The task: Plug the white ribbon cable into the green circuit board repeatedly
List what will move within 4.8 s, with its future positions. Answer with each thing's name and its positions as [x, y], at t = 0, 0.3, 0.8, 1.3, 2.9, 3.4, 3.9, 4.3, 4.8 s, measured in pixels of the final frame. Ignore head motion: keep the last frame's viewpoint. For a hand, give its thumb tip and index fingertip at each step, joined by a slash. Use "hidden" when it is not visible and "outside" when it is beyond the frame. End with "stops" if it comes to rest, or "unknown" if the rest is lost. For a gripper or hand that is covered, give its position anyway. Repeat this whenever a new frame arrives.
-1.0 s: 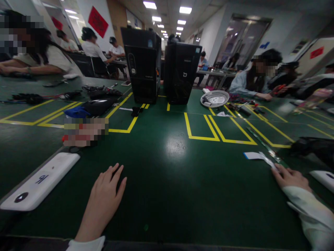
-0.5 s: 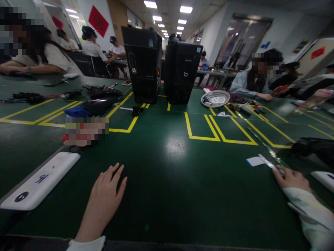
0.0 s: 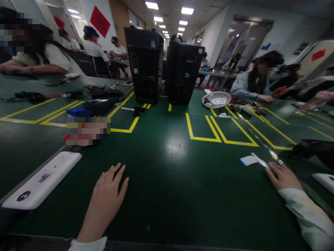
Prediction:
white ribbon cable: [254, 159] [223, 156] [163, 173] [141, 192] stops
long green circuit board: [275, 156] [275, 156] [275, 156] [275, 156] [267, 156] [262, 164] [254, 164] [248, 164] [208, 158]
right hand: [264, 169]/[263, 165] [236, 164]/[232, 157] [179, 172]/[173, 163] [162, 193]/[153, 178] [254, 153]/[261, 153] [257, 170]/[257, 163] unknown

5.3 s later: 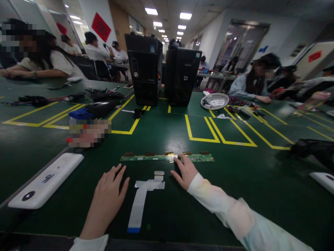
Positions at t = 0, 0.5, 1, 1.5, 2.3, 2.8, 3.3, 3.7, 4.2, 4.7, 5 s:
white ribbon cable: [141, 194] [141, 194] [141, 194] [141, 194] [150, 192] [173, 181] stops
left hand: [127, 180]/[124, 167] [127, 179]/[124, 167] [128, 179]/[124, 167] [127, 179]/[123, 167] [163, 195]/[172, 183] [185, 186]/[188, 174] [184, 186]/[187, 172] [183, 185]/[187, 172] [184, 184]/[187, 171] [182, 182]/[186, 170] [169, 171]/[173, 162]
right hand: [172, 171]/[174, 159] [179, 171]/[174, 158] [197, 170]/[191, 161] [194, 173]/[188, 162] [191, 172]/[185, 163] stops

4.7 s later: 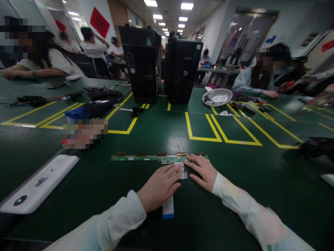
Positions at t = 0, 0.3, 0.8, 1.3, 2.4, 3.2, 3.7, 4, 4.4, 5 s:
white ribbon cable: [169, 182] [168, 182] [168, 182] [169, 182] [207, 193] [258, 171] [258, 150] stops
long green circuit board: [160, 158] [160, 158] [160, 158] [161, 158] [205, 166] [274, 168] [280, 157] stops
left hand: [180, 185]/[185, 171] [166, 173]/[172, 163] [134, 189]/[139, 174] [135, 186]/[138, 171] stops
right hand: [191, 174]/[184, 162] [191, 174]/[184, 162] [191, 174]/[184, 162] [188, 177]/[180, 167] [224, 198]/[215, 182] [280, 191]/[269, 186] [265, 157]/[272, 157] [268, 157]/[273, 161] [270, 158]/[273, 161] [269, 161]/[272, 160]

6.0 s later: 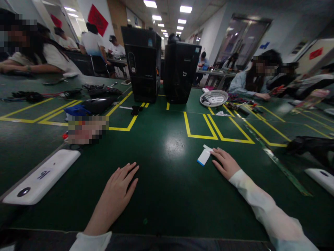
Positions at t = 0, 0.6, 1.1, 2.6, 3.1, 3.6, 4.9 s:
white ribbon cable: [207, 153] [154, 171] [142, 187] stops
long green circuit board: [268, 152] [268, 152] [268, 152] [267, 154] [255, 166] hidden [159, 148]
right hand: [214, 161]/[210, 152] [163, 179]/[157, 169] [152, 197]/[145, 182] [260, 155]/[269, 156] [276, 183]/[271, 175] unknown

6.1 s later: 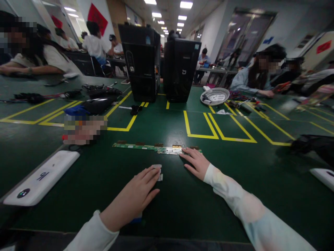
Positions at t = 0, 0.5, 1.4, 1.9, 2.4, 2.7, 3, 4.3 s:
white ribbon cable: [143, 186] [160, 173] [161, 171] stops
left hand: [158, 191]/[164, 174] [177, 181]/[178, 164] [176, 173]/[177, 160] [174, 171]/[178, 161] [174, 171]/[178, 160] [172, 166]/[175, 154] [159, 163]/[161, 154] [126, 178]/[128, 167]
right hand: [185, 164]/[179, 155] [183, 163]/[178, 154] [183, 163]/[178, 153] [183, 163]/[178, 154] [184, 163]/[178, 154] [183, 163]/[178, 153] [183, 163]/[178, 153] [173, 170]/[168, 158]

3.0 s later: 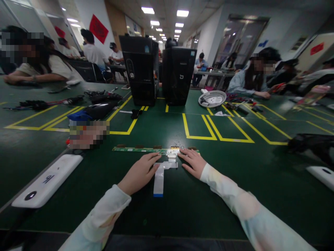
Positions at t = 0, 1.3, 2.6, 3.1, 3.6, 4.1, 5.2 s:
white ribbon cable: [160, 171] [161, 171] hidden [260, 162] [260, 159] [258, 162] [148, 167]
long green circuit board: [156, 151] [157, 151] hidden [275, 161] [272, 154] stops
left hand: [159, 164]/[161, 156] [127, 179]/[130, 169] [128, 180]/[130, 170] [128, 180]/[130, 169] [128, 180]/[130, 169] [128, 180]/[131, 169] [124, 177]/[125, 169]
right hand: [183, 164]/[178, 155] [173, 171]/[168, 159] unknown

